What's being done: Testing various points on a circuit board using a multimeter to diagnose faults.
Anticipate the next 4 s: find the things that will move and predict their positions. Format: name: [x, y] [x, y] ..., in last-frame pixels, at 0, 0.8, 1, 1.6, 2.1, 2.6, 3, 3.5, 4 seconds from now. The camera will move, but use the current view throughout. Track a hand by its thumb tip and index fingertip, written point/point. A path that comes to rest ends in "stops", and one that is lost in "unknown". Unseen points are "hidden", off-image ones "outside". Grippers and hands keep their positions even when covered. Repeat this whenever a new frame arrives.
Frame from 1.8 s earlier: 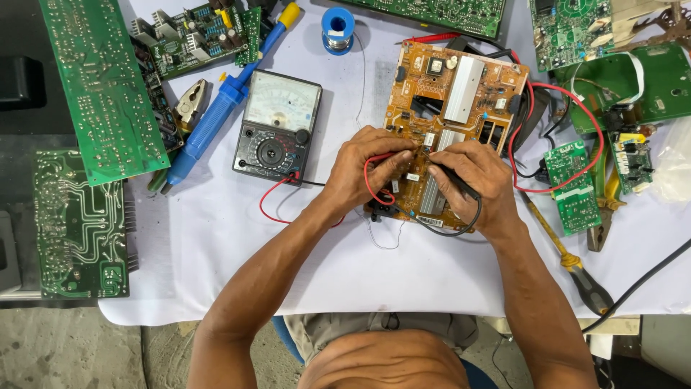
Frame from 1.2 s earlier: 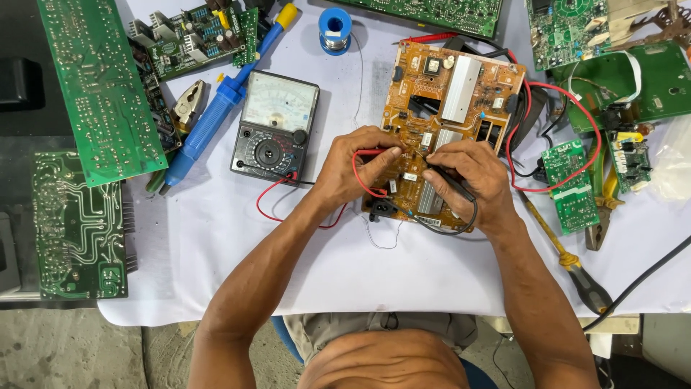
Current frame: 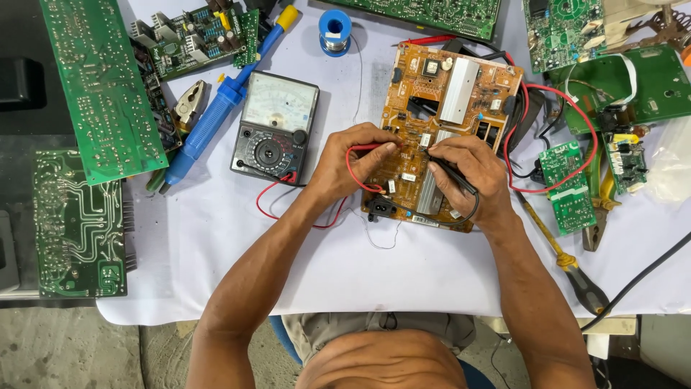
red multimeter probe: [368, 147] [370, 149] [378, 154] [382, 158] stops
black multimeter probe: [452, 173] [436, 183] [423, 188] [417, 183] [433, 182] [416, 187] [428, 182] [418, 187] [425, 183]
left hand: [397, 147]/[402, 139] [399, 145]/[405, 135] [404, 150]/[410, 138] stops
right hand: [432, 162]/[430, 152] [420, 164]/[423, 157] [417, 164]/[418, 156] [413, 158]/[416, 152] [419, 162]/[424, 155] [415, 159]/[416, 156] stops

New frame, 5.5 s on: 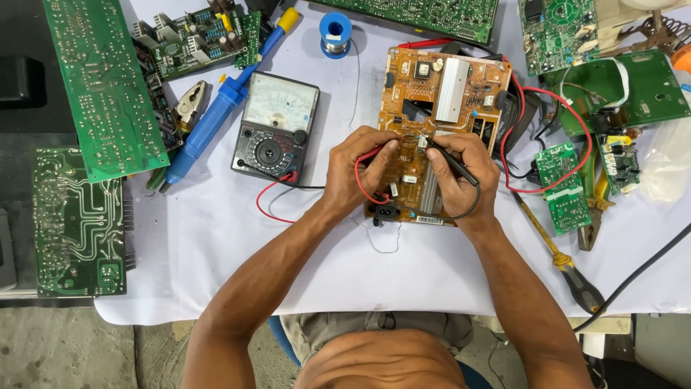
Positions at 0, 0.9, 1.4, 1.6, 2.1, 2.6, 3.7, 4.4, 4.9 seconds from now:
black multimeter probe: [455, 163] [449, 157] [448, 136] [445, 128] [444, 136] stops
right hand: [432, 146]/[437, 142] [429, 146]/[427, 137] [421, 129]/[421, 121] [420, 120]/[419, 118] [420, 129]/[420, 128] [418, 128]/[417, 127] stops

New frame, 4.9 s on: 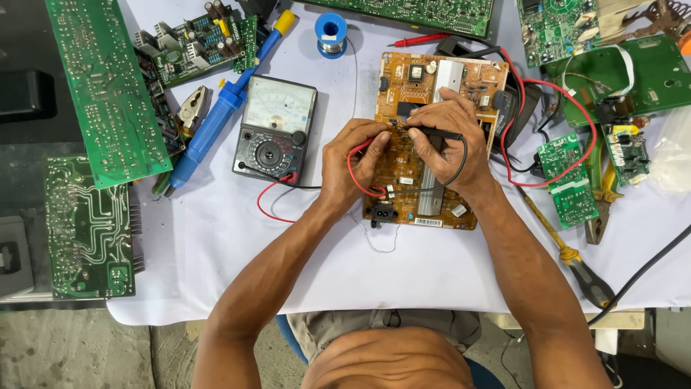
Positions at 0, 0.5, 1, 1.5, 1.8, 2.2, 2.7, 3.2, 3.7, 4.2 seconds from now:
red multimeter probe: [363, 145] [360, 143] [353, 138] [356, 140] [358, 138] [362, 142] [355, 141] [356, 142] [350, 137] [352, 137]
black multimeter probe: [437, 132] [435, 136] [443, 136] [439, 137] [440, 137] [437, 144] [441, 146] [421, 159] [429, 152] [421, 158]
left hand: [386, 134]/[390, 126] [381, 131]/[385, 126] [374, 126]/[379, 119] [377, 129]/[383, 126] [380, 129]/[382, 120] [383, 132]/[384, 123] [375, 130]/[379, 123] stops
right hand: [413, 126]/[411, 124] [409, 129]/[408, 126] [415, 131]/[411, 127] [412, 130]/[408, 127] [414, 131]/[407, 125] [410, 135]/[407, 128] [410, 138]/[406, 133] [396, 143]/[394, 137] stops

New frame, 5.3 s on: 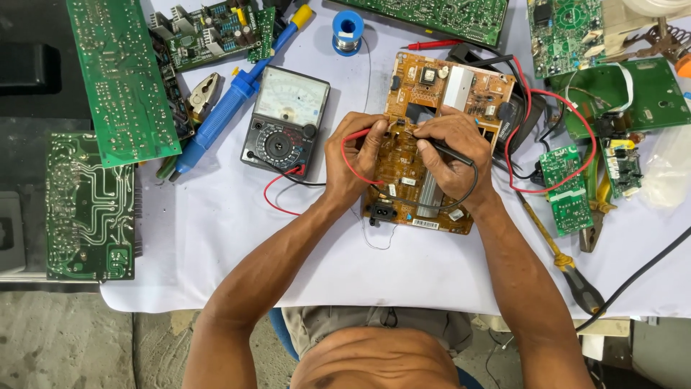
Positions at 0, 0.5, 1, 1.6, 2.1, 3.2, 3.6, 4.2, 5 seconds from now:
red multimeter probe: [360, 133] [364, 135] [361, 126] [358, 120] [354, 121] [379, 140] stops
black multimeter probe: [449, 151] [429, 155] [440, 138] [445, 128] [457, 135] [435, 160] [426, 163] [427, 159] [432, 159]
left hand: [382, 124]/[388, 117] [386, 126]/[390, 121] [386, 118]/[391, 111] [384, 115]/[391, 114] [377, 112]/[388, 114] [400, 134]/[398, 126] stops
right hand: [421, 139]/[419, 135] [404, 141]/[403, 135] [418, 125]/[417, 123] [419, 124]/[421, 121] [424, 128]/[427, 126] [411, 143]/[415, 138] [406, 143]/[411, 140] stops

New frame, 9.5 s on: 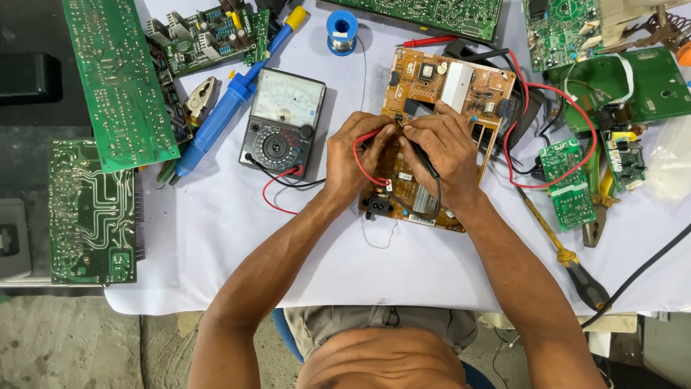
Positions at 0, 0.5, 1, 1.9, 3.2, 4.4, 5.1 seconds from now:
black multimeter probe: [423, 159] [424, 158] [434, 156] [449, 147] [457, 152] [454, 152] [446, 153]
left hand: [394, 127]/[394, 119] [392, 126]/[394, 119] [391, 123]/[391, 118] [399, 137]/[400, 133] [401, 145]/[402, 139] [396, 145]/[396, 143] [395, 143]/[395, 143]
right hand: [399, 136]/[405, 134] [400, 135]/[405, 133] [407, 140]/[411, 138] [420, 137]/[423, 129] [420, 152]/[426, 146] [421, 158]/[424, 148] [414, 154]/[414, 146]

